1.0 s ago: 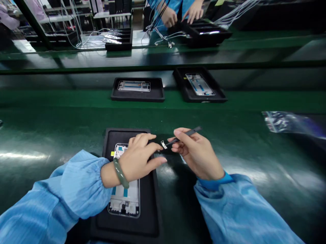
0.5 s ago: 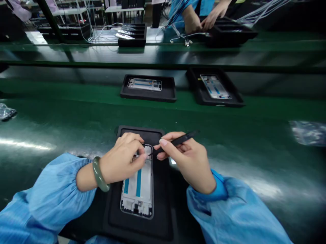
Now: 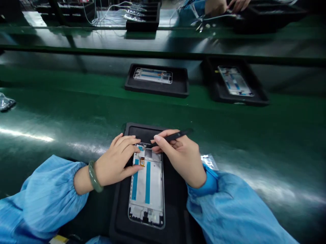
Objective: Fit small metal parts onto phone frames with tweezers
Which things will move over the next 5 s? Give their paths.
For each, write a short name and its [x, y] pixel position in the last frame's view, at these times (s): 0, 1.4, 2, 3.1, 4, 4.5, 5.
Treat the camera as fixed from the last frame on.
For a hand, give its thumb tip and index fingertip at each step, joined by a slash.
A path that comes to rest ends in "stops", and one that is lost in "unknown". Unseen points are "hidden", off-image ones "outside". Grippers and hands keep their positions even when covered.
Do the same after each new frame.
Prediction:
black tweezers: [171, 138] [170, 137] [181, 136] [168, 138] [170, 139] [167, 140] [165, 141]
right hand: [155, 135]/[158, 137] [153, 136]/[156, 137] [160, 133]/[163, 133] [153, 137]/[154, 137] [153, 138]/[153, 138] stops

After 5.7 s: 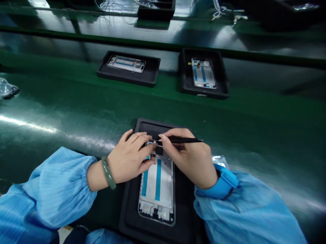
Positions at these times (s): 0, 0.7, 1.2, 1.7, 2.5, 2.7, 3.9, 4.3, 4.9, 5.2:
black tweezers: [179, 140] [179, 139] [178, 139] [176, 142] [183, 139] [190, 140] hidden hidden [278, 158] [238, 152]
black foam tray: [159, 183] [159, 183] [159, 183] [159, 183] [159, 183] [159, 183] [157, 171] [244, 100] [230, 87] [230, 87]
phone frame with blue strips: [157, 182] [157, 182] [157, 182] [157, 182] [157, 182] [157, 182] [153, 168] [238, 91] [227, 80] [227, 80]
black foam tray: [203, 73] [203, 73] [203, 73] [203, 73] [203, 73] [203, 73] [203, 73] [179, 66] [173, 93] [160, 153]
phone frame with blue strips: [204, 73] [204, 73] [204, 73] [204, 73] [204, 73] [204, 73] [204, 73] [179, 64] [172, 92] [161, 154]
small metal part: [154, 142] [154, 142] [154, 142] [155, 142] [156, 143] [161, 140] [161, 140] hidden hidden hidden
left hand: [153, 160]/[157, 146] [153, 160]/[156, 146] [153, 160]/[157, 146] [154, 159]/[157, 147] [155, 166]/[158, 147] [154, 166]/[157, 146] [136, 114]/[137, 103] [158, 92]/[163, 83] [154, 118]/[155, 115] [161, 204]/[154, 199]
right hand: [164, 137]/[164, 137] [163, 136]/[164, 137] [164, 137]/[164, 137] [164, 139]/[163, 138] [166, 135]/[168, 136] [170, 136]/[172, 136] [229, 192]/[198, 182] [265, 122]/[257, 114] [273, 146]/[254, 150] [220, 144]/[219, 146]

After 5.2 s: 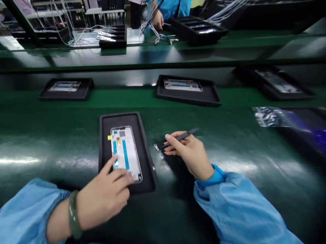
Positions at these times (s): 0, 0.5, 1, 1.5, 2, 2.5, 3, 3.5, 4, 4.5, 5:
black tweezers: [179, 138] [175, 138] [175, 137] [144, 146] [135, 136] [136, 135] [137, 135] [136, 136] [141, 133] [138, 135] [136, 137]
black foam tray: [126, 153] [130, 180] stops
phone frame with blue strips: [125, 154] [130, 183] [132, 181] stops
small metal part: [156, 147] [156, 147] [153, 151] [123, 164] [119, 148] stops
clear plastic film: [163, 155] [161, 155] [153, 152] hidden hidden hidden hidden hidden hidden hidden hidden
left hand: [131, 200]/[126, 197] [174, 191]/[165, 168] [150, 159]/[150, 154] [121, 166]/[122, 164] [120, 169]/[118, 157] [120, 170]/[118, 156] [120, 170]/[119, 157] [120, 169]/[123, 153] [120, 166]/[124, 152] stops
right hand: [166, 135]/[170, 137] [162, 135]/[166, 135] [161, 133]/[164, 134] [129, 146]/[133, 145] [123, 135]/[127, 137] [123, 136]/[127, 138] [123, 136]/[126, 138] [123, 138]/[126, 138] [125, 135]/[129, 135] [124, 137]/[125, 135] [122, 139]/[124, 138]

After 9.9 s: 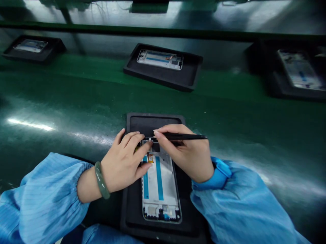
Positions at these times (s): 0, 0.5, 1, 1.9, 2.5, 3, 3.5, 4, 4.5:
black tweezers: [178, 137] [180, 133] [178, 132] [190, 134] [197, 123] [199, 120] [194, 119] [188, 119] [189, 119]
phone frame with blue strips: [160, 180] [160, 180] [160, 180] [160, 180] [160, 183] [104, 214] outside hidden hidden
left hand: [150, 163]/[151, 143] [151, 164]/[153, 143] [151, 164]/[152, 144] [151, 166]/[152, 145] [148, 163]/[146, 140] [120, 138]/[132, 134] unknown
right hand: [159, 132]/[158, 131] [158, 132]/[158, 130] [157, 132]/[158, 130] [162, 131]/[164, 130] [173, 119]/[175, 121] [180, 115]/[180, 115] [176, 115]/[176, 114] [171, 117]/[173, 115] [170, 118]/[171, 115]

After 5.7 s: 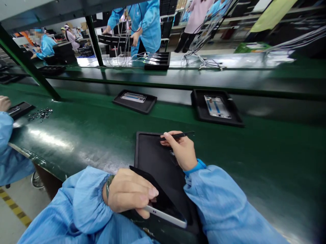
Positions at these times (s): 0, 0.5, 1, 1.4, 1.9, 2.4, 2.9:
black tweezers: [177, 136] [219, 134] [200, 151] [201, 150] [236, 143] [242, 144] [238, 142]
black foam tray: [162, 176] [162, 176] [160, 177] [159, 176] [157, 142] [162, 111] [176, 100]
phone frame with blue strips: [158, 197] [159, 170] [158, 172] [157, 173] [155, 143] [160, 111] [174, 99]
clear plastic film: [173, 156] [173, 156] [180, 158] [183, 161] [209, 144] [213, 141] [210, 142]
left hand: [141, 214]/[144, 209] [152, 140]/[153, 140] [221, 227]/[182, 194] [203, 210]/[184, 189] [167, 165]/[168, 162] [174, 129]/[172, 124] [181, 123]/[179, 114]
right hand: [164, 133]/[167, 134] [206, 131]/[198, 137] [186, 153]/[187, 152] [187, 154]/[187, 149] [216, 143]/[214, 141] [221, 141]/[219, 140] [216, 140]/[215, 139]

